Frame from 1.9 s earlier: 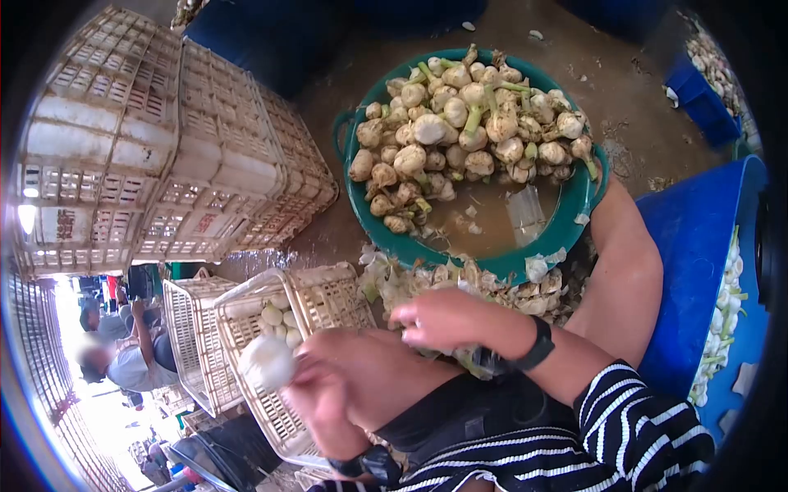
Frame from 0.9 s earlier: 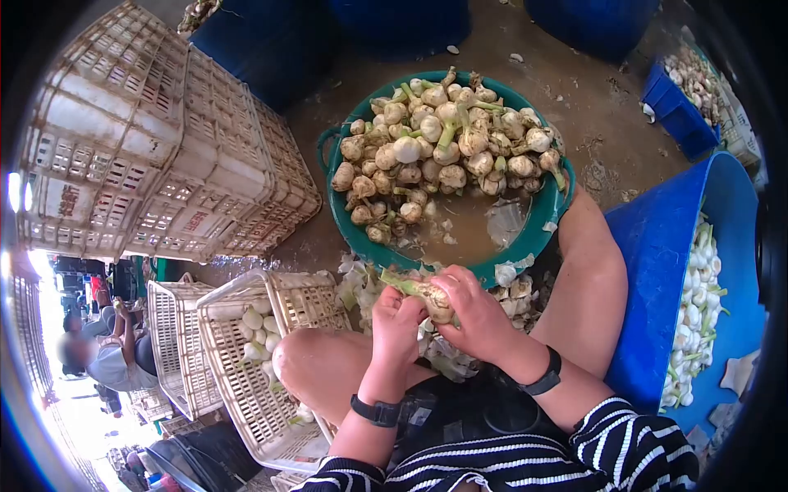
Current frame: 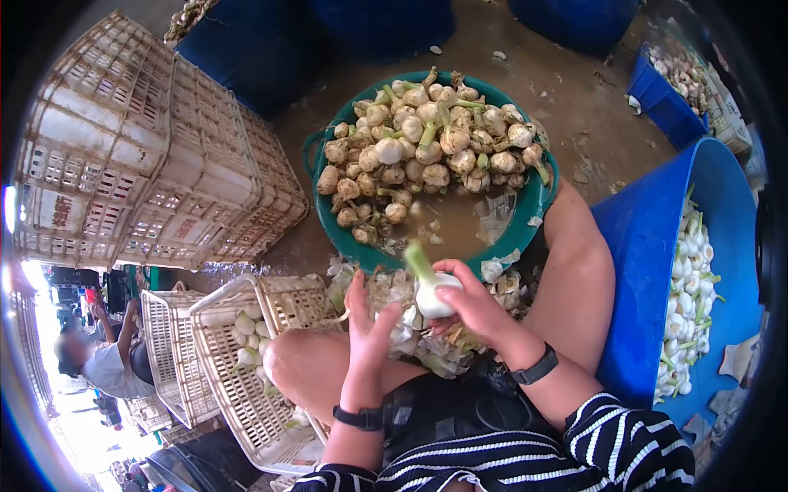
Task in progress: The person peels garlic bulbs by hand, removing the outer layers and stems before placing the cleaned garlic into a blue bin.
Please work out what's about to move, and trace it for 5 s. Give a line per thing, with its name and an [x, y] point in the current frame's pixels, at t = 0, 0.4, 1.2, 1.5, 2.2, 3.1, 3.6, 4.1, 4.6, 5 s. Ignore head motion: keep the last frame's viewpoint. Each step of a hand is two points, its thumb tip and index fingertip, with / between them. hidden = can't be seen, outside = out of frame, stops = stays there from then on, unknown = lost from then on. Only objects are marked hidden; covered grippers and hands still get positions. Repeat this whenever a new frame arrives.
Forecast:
garlic bulb with green stem: [437, 295] [424, 321] [220, 358] hidden hidden hidden hidden hidden hidden hidden
garlic bulb with green stem: hidden hidden [394, 209] [385, 219] [431, 298] [429, 298] [446, 327] [462, 306] [445, 317] [442, 303]
left hand: [388, 302]/[384, 286] [395, 314]/[398, 308] [234, 373]/[248, 352] [334, 276]/[342, 271] [411, 301]/[421, 285] [410, 291]/[417, 297] [424, 331]/[425, 320] [414, 324]/[427, 337] [441, 317]/[445, 320] [396, 306]/[390, 296]
right hand: [439, 285]/[429, 272] [423, 274]/[403, 281] [394, 233]/[396, 216] [384, 230]/[388, 207] [426, 318]/[442, 277] [423, 318]/[435, 275] [446, 291]/[436, 327] [456, 278]/[443, 287] [452, 282]/[444, 280] [446, 292]/[432, 289]

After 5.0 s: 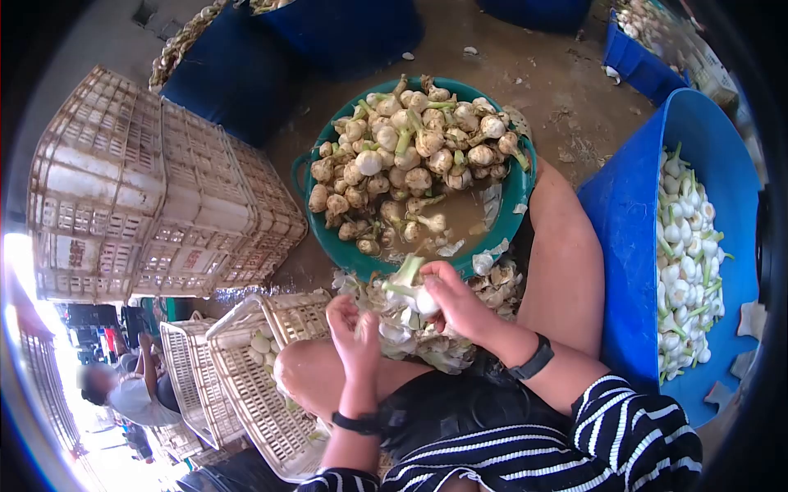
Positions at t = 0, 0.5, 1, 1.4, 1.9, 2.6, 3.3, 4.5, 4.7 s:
garlic bulb with green stem: [425, 299] [398, 319] [372, 306] [713, 285] hidden hidden hidden hidden hidden
garlic bulb with green stem: hidden hidden hidden hidden [383, 255] [419, 283] [419, 291] [361, 292] [379, 294]
left hand: [382, 307]/[376, 298] [377, 301]/[388, 295] [343, 299]/[364, 295] [328, 304]/[349, 300] [377, 263]/[374, 252] [405, 288]/[408, 277] [389, 280]/[403, 285] [347, 301]/[343, 291] [363, 303]/[357, 292]
right hand: [426, 288]/[414, 287] [411, 287]/[402, 296] [421, 315]/[423, 293] [442, 178]/[422, 174] [384, 269]/[379, 255] [418, 299]/[417, 256] [407, 298]/[420, 267] [442, 338]/[429, 317] [405, 295]/[401, 277]

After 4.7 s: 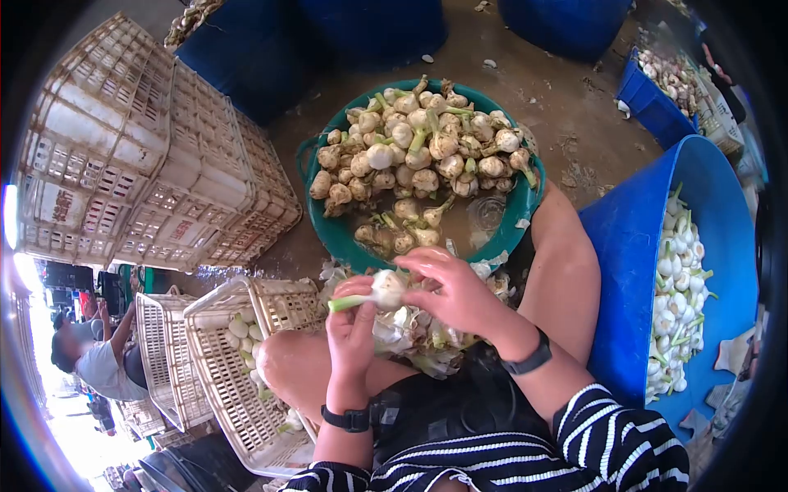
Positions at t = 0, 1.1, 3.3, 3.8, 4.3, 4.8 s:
garlic bulb with green stem: [387, 290] [362, 291] hidden hidden hidden hidden
garlic bulb with green stem: hidden hidden [426, 279] [428, 284] [374, 288] [400, 273]
left hand: [368, 298]/[364, 286] [349, 299]/[349, 302] [382, 279]/[393, 284] [366, 290]/[365, 277] [347, 283]/[358, 275] [366, 252]/[383, 252]
right hand: [413, 294]/[411, 276] [383, 301]/[393, 304] [438, 256]/[402, 275] [428, 276]/[414, 279] [429, 304]/[422, 289] [421, 241]/[417, 242]

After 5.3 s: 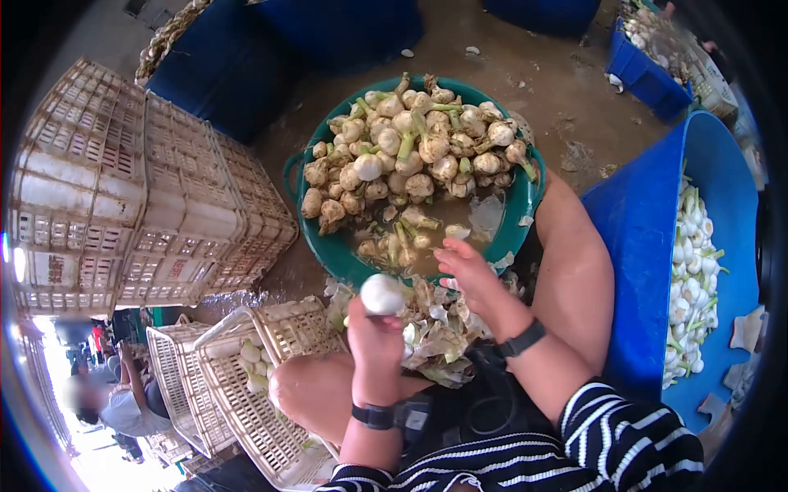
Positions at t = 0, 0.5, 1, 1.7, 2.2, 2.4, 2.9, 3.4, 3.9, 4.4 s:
garlic bulb with green stem: [382, 295] [710, 217] hidden hidden hidden hidden hidden hidden hidden hidden
garlic bulb with green stem: hidden hidden [410, 297] [423, 303] [431, 319] [428, 305] [390, 318] [438, 297] hidden hidden
garlic bulb with green stem: hidden hidden hidden hidden hidden hidden hidden hidden [410, 246] [409, 299]
left hand: [362, 289]/[374, 284] [386, 277]/[371, 271] [397, 298]/[401, 287] [397, 298]/[404, 298] [391, 304]/[401, 299] [384, 309]/[377, 291] [366, 302]/[374, 299] [356, 302]/[368, 280] [364, 281]/[361, 275] [393, 304]/[398, 298]
right hand: [440, 247]/[442, 244] [410, 226]/[416, 231] [405, 321]/[411, 262] [434, 279]/[407, 300] [440, 295]/[417, 325] [424, 304]/[418, 296] [410, 331]/[411, 327] [459, 263]/[420, 278] [402, 252]/[408, 237] [412, 320]/[407, 273]

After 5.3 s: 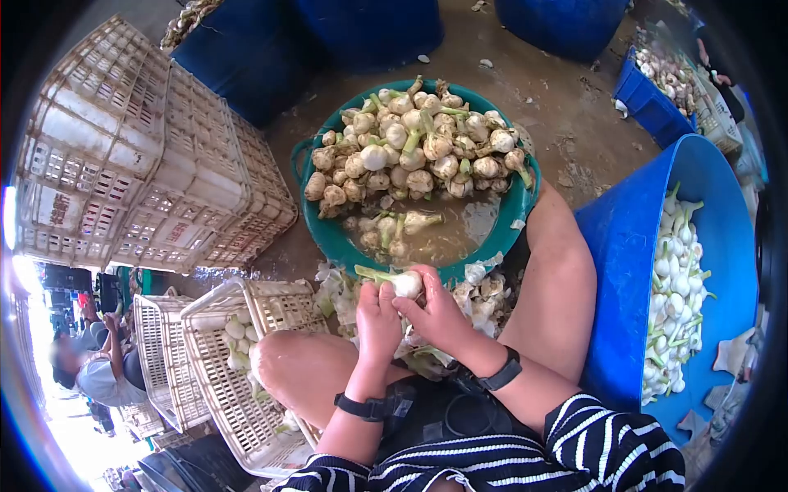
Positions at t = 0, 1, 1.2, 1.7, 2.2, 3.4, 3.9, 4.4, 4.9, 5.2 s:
garlic bulb with green stem: [406, 285] [404, 298] [397, 300] [418, 289] hidden hidden hidden hidden hidden hidden
large garlic bulb with green stem: [416, 221] [416, 221] [416, 221] [416, 221] [408, 228] [405, 292] [401, 287] [417, 288] [400, 306] [368, 286]
left hand: [386, 280]/[393, 289] [392, 296]/[391, 287] [382, 289]/[388, 286] [359, 273]/[376, 261] [369, 267]/[350, 253] [380, 296]/[387, 292] [368, 280]/[380, 295] [355, 288]/[347, 278] [377, 296]/[380, 289] [343, 289]/[347, 288]
right hand: [399, 296]/[411, 268] [400, 306]/[400, 284] [406, 284]/[408, 271] [428, 261]/[413, 266] [411, 225]/[420, 223] [401, 309]/[409, 259] [434, 261]/[402, 273] [424, 268]/[412, 272] [402, 272]/[399, 277] [435, 344]/[439, 334]

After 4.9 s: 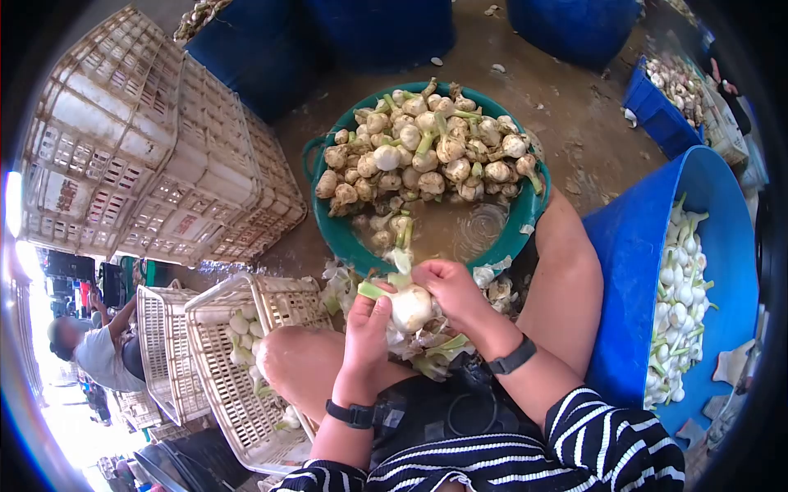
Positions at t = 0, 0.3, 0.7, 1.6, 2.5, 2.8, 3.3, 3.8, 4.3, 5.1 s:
large garlic bulb with green stem: [410, 306] [379, 285] [375, 284] [363, 296] hidden hidden hidden hidden hidden hidden
garlic bulb with green stem: hidden hidden hidden hidden [392, 251] [394, 268] [411, 291] [404, 283] [414, 303] [408, 306]
left hand: [388, 295]/[392, 288] [353, 287]/[358, 286] [349, 291]/[350, 291] [332, 297]/[342, 295] [287, 288]/[274, 282] [380, 267]/[386, 259] [386, 296]/[395, 284] [373, 276]/[388, 282] [363, 283]/[372, 276] [383, 285]/[391, 283]
right hand: [414, 272]/[410, 277] [443, 345]/[447, 335] [390, 294]/[405, 296] [397, 258]/[414, 287] [381, 256]/[388, 250] [387, 281]/[395, 248] [403, 309]/[411, 269] [421, 264]/[395, 277] [416, 283]/[402, 293] [401, 327]/[410, 278]

